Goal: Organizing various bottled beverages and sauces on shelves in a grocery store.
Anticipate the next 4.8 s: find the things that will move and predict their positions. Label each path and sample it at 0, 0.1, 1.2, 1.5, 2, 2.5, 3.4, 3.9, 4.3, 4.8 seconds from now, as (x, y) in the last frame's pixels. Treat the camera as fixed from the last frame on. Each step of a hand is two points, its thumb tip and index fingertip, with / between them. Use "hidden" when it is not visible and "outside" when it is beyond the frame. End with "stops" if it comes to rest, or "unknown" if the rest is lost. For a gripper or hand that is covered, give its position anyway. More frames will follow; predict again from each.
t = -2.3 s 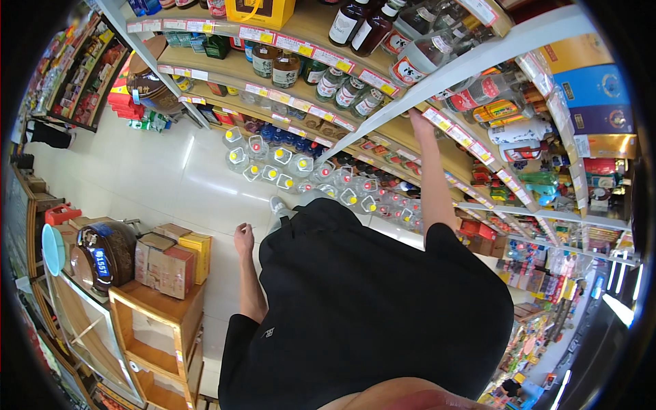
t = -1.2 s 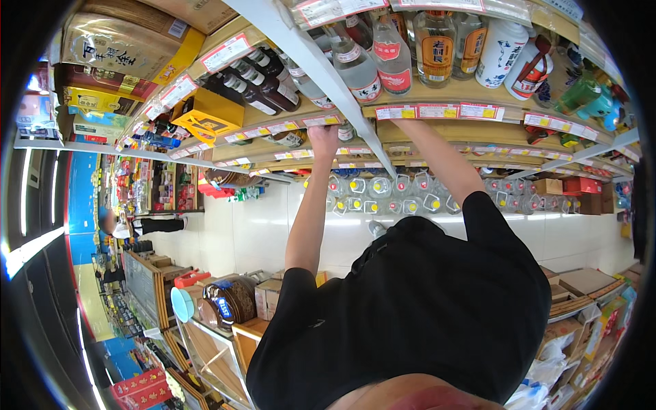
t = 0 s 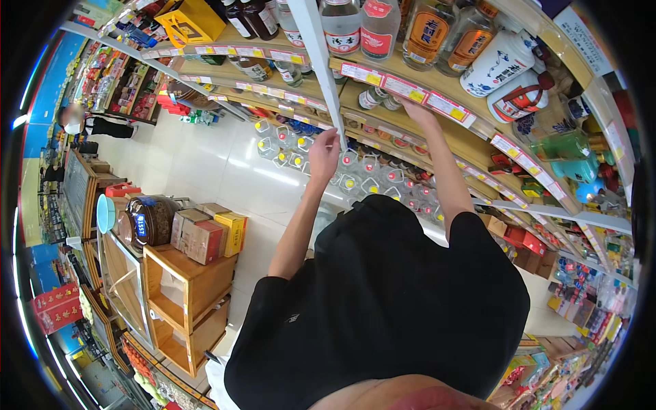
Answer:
small clear bottle with white label: (394, 101) (409, 105) (431, 119) (430, 118) (426, 115) stops
small clear bottle with white label: (371, 98) (371, 98) (408, 108) stops
small clear bottle with white label: hidden hidden hidden hidden hidden (319, 67) hidden hidden (361, 83) (410, 109)
small clear bottle with white label: hidden hidden hidden hidden hidden (300, 64) (333, 67) (333, 73) (392, 103) (392, 103)
left hand: (335, 139)/(335, 132) (358, 127)/(354, 117) (414, 120)/(398, 94) (412, 120)/(399, 97) (318, 135)/(313, 128) (309, 79)/(303, 67) (343, 68)/(338, 68) (323, 77)/(324, 74) (281, 88)/(278, 81) (370, 109)/(363, 86)
right hand: (409, 85)/(402, 77) (414, 94)/(415, 83) (439, 113)/(445, 102) (436, 112)/(447, 99) (396, 137)/(397, 132) (377, 66)/(389, 55) (377, 65)/(383, 52) (355, 68)/(360, 49) (364, 72)/(372, 54) (391, 85)/(399, 74)

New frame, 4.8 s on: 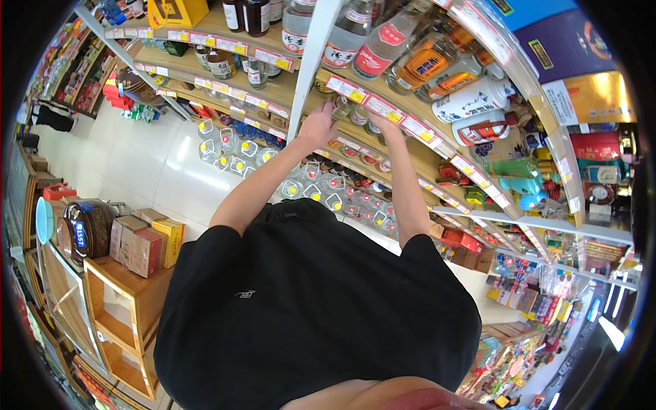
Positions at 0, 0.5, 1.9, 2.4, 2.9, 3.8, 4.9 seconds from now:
small clear bottle with white label: (373, 126) (376, 125) (361, 119) stops
small clear bottle with white label: (256, 73) (256, 73) (259, 76) (293, 90) (305, 94) (327, 101) (327, 101)
left hand: (334, 122)/(330, 99) (340, 118)/(330, 100) (269, 88)/(255, 68) (300, 104)/(294, 80) (293, 105)/(295, 92) (288, 95)/(290, 90) (193, 166)/(194, 162)
right hand: (357, 101)/(365, 91) (370, 103)/(377, 94) (287, 191)/(295, 179) (294, 213)/(301, 211) (308, 212)/(310, 212) (312, 217)/(314, 215) (285, 56)/(298, 46)

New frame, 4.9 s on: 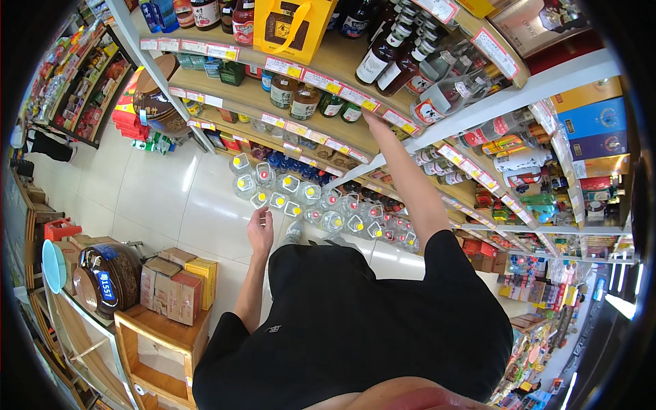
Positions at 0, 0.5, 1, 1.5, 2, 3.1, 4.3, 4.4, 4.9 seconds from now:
green bottle with red cap: (352, 111) (362, 124) (373, 231) (393, 247) (418, 240) (454, 264) (476, 213) (476, 200) (455, 181)
green bottle with red cap: (331, 104) (331, 104) (330, 107) (339, 112) (338, 153) (466, 192) (465, 177) (465, 178) (462, 183)
left hand: (269, 212)/(268, 208) (322, 139)/(319, 127) (333, 97)/(325, 92) (349, 114)/(333, 107) (349, 149)/(334, 146) (475, 191)/(466, 184) (469, 182)/(471, 170) (457, 202)/(462, 188) (280, 302)/(274, 300)
right hand: (357, 100)/(367, 90) (357, 128)/(366, 120) (371, 234)/(380, 227) (396, 249)/(402, 247) (423, 246)/(427, 242) (458, 267)/(462, 264) (480, 219)/(481, 212) (479, 204)/(480, 198) (454, 172)/(455, 168)

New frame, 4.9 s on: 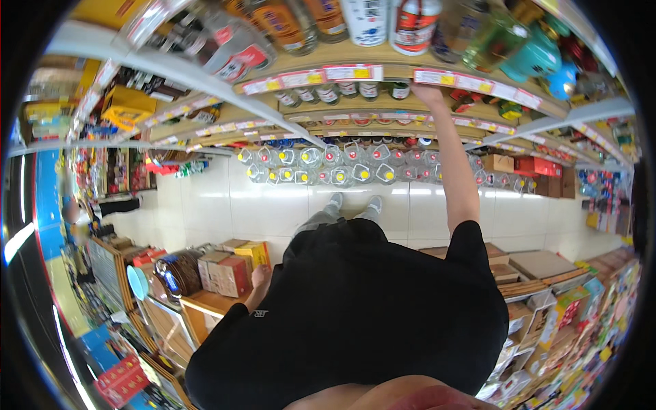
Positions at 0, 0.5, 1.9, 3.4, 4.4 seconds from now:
amber bottle with gold cap: hidden (221, 107) (242, 114) (410, 212) (426, 120)
amber bottle with gold cap: hidden (204, 110) (210, 107) (421, 85) (429, 85)
left hand: (269, 266)/(267, 265) (267, 200)/(265, 198) (196, 109)/(193, 112) (431, 74)/(428, 72) (426, 93)/(428, 85)
right hand: (403, 78)/(409, 73) (364, 136)/(368, 135) (199, 129)/(201, 117) (437, 223)/(442, 214) (452, 130)/(456, 118)

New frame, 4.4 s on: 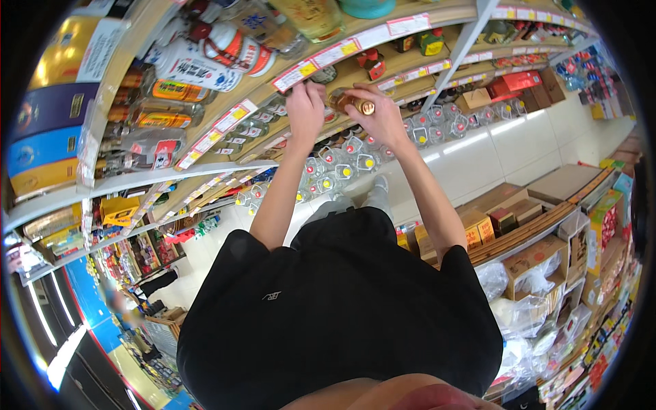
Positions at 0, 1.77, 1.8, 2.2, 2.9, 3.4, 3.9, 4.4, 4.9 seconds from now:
teal bottle with blue label: hidden (188, 172) (189, 170) (186, 172) (224, 226) (297, 191) (358, 90) (347, 69) (349, 63)
teal bottle with blue label: hidden hidden hidden hidden (175, 238) (262, 219) (335, 155) (327, 176) (331, 136)
left hand: (314, 88)/(315, 78) (160, 195)/(156, 195) (159, 192)/(156, 191) (150, 185)/(148, 183) (184, 235)/(178, 234) (274, 224)/(266, 216) (338, 167)/(327, 154) (332, 182)/(320, 173) (337, 134)/(325, 126)
right hand: (350, 108)/(351, 93) (186, 171)/(187, 161) (185, 168)/(185, 158) (180, 161)/(175, 154) (224, 226)/(224, 219) (300, 197)/(301, 187) (358, 96)/(359, 85) (343, 58)/(345, 48) (337, 47)/(342, 37)

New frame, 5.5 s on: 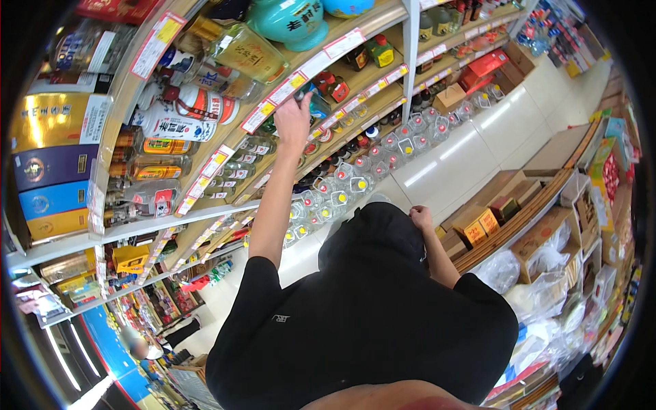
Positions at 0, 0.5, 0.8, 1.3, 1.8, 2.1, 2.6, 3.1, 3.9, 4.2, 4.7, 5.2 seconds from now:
dark green square bottle: (164, 256) (164, 256) (164, 256) (164, 256) (164, 256) (164, 256) (164, 256) (164, 256) (168, 255) (181, 288) (234, 317) (282, 307)
left hand: (309, 94)/(295, 95) (314, 89)/(295, 83) (319, 98)/(300, 96) (324, 278)/(319, 282) (353, 298)/(360, 298) (329, 307)/(334, 305) (340, 319)/(343, 320) (269, 332)/(271, 332) (252, 335)/(256, 336) (231, 317)/(231, 315) (252, 317)/(241, 301) (296, 303)/(294, 288)
right hand: (408, 206)/(409, 205) (423, 210)/(421, 210) (426, 211)/(426, 212) (407, 180)/(410, 180) (307, 205)/(308, 203) (234, 236)/(225, 228) (229, 234)/(215, 222) (163, 255)/(160, 242) (166, 248)/(164, 240) (183, 282)/(184, 276) (232, 317)/(237, 315) (282, 306)/(292, 309)

